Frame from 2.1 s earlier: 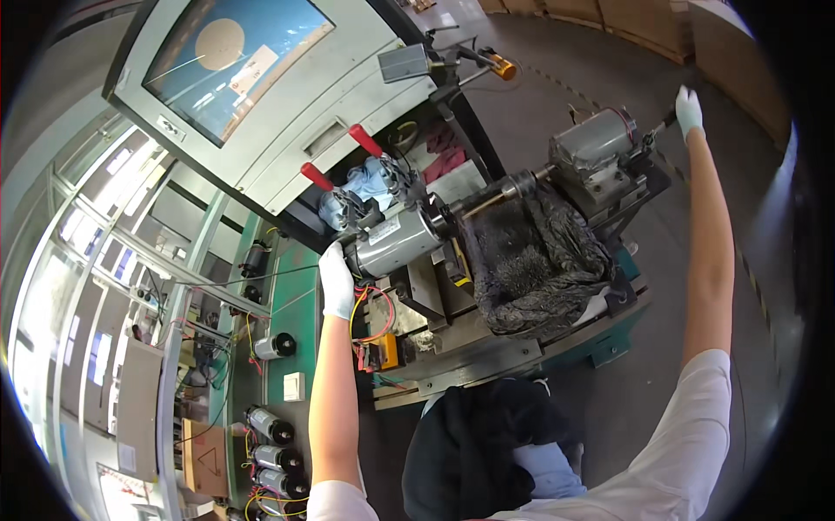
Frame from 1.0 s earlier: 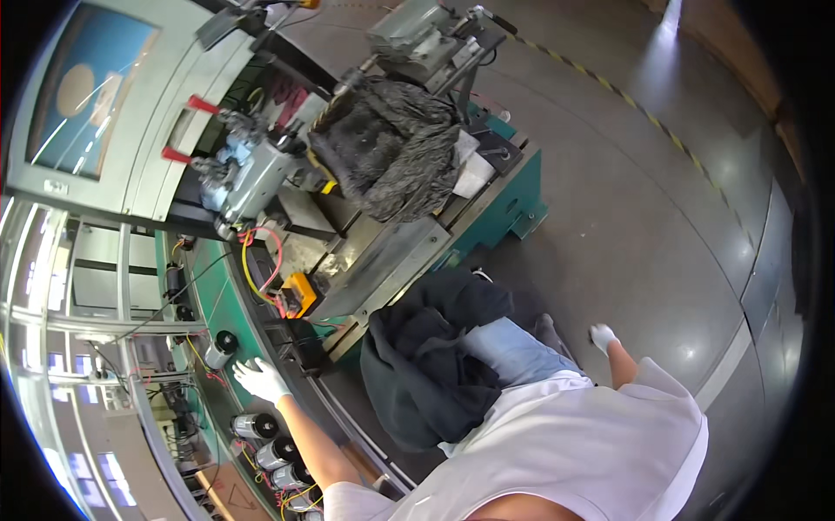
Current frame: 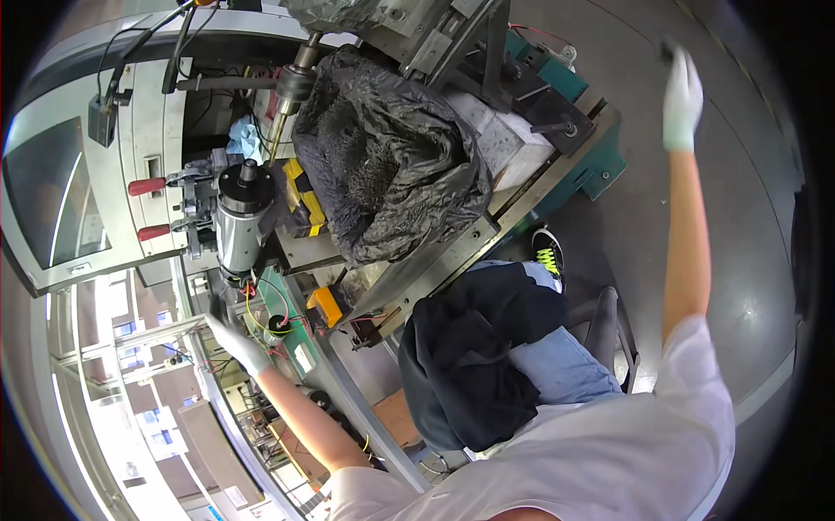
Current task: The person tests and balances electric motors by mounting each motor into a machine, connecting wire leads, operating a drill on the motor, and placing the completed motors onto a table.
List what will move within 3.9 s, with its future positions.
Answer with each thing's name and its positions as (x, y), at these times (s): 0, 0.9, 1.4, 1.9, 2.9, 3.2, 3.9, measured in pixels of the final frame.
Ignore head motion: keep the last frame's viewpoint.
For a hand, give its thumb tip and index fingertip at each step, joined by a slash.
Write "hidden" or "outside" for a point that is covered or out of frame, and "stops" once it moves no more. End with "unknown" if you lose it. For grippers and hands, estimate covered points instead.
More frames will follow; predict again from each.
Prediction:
grey cylindrical motor with red and yellow leads: (241, 224) (246, 222) (266, 204) (280, 164) (304, 109) (305, 102) (299, 128)
grey sliding drill unit: (333, 12) hidden hidden outside stops
left hand: (208, 316)/(212, 296) (214, 263)/(226, 250) (222, 262)/(240, 247) (298, 359)/(287, 364) (315, 340)/(303, 339) stops

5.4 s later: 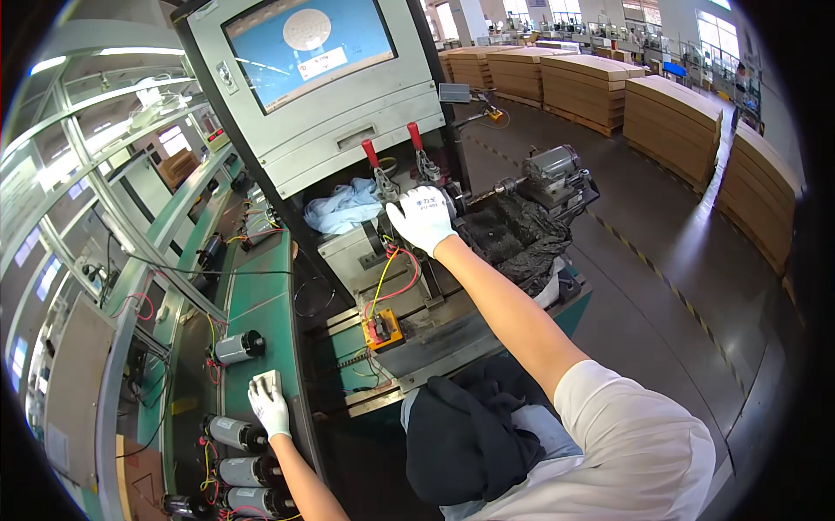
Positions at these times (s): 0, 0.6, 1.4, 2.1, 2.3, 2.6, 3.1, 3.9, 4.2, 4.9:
grey cylindrical motor with red and yellow leads: (417, 215) (415, 218) (420, 214) (420, 214) (420, 214) (420, 214) (420, 214) (416, 212) (421, 213) (195, 324)
small dark shaft sleeve: (465, 198) (465, 198) (465, 198) (465, 198) (465, 198) (465, 198) (465, 198) (467, 191) (520, 243) (579, 292)
left hand: (272, 388)/(259, 379) (281, 391)/(260, 384) (392, 350)/(382, 337) (321, 304)/(314, 292) (362, 237)/(349, 225) (368, 224)/(362, 222) (368, 230)/(362, 217) (429, 225)/(417, 192) (440, 219)/(423, 191) (216, 328)/(181, 311)
right hand: (391, 208)/(405, 205) (393, 210)/(407, 207) (357, 312)/(360, 308) (366, 173)/(380, 187) (354, 144)/(361, 150) (393, 133)/(405, 139) (456, 160)/(458, 158) (466, 187)/(462, 197) (519, 243)/(516, 248) (580, 288)/(578, 290)

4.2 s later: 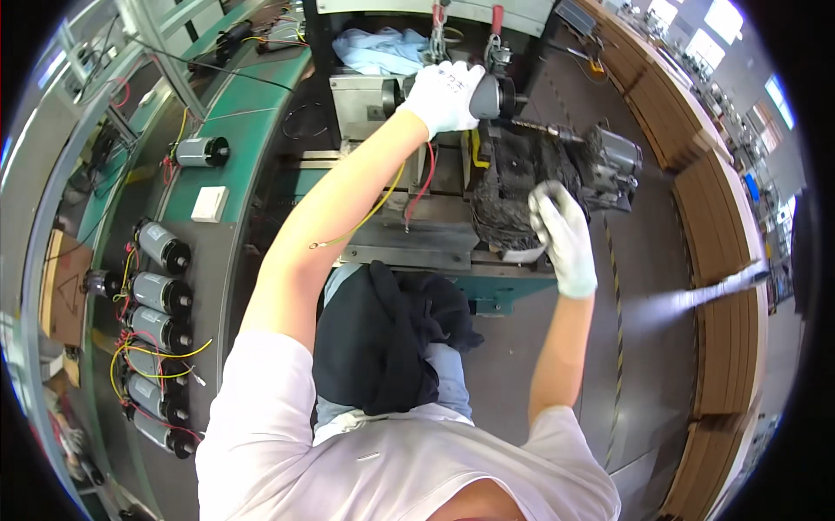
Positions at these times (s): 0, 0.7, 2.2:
grey cylindrical motor with red and yellow leads: (457, 96) (154, 124) (111, 205)
small dark shaft sleeve: (541, 198) (559, 279) (203, 227)
left hand: (473, 114)/(472, 77) (174, 133)/(145, 108) (141, 237)/(130, 247)
right hand: (541, 197)/(535, 200) (561, 278)/(558, 276) (199, 234)/(204, 231)

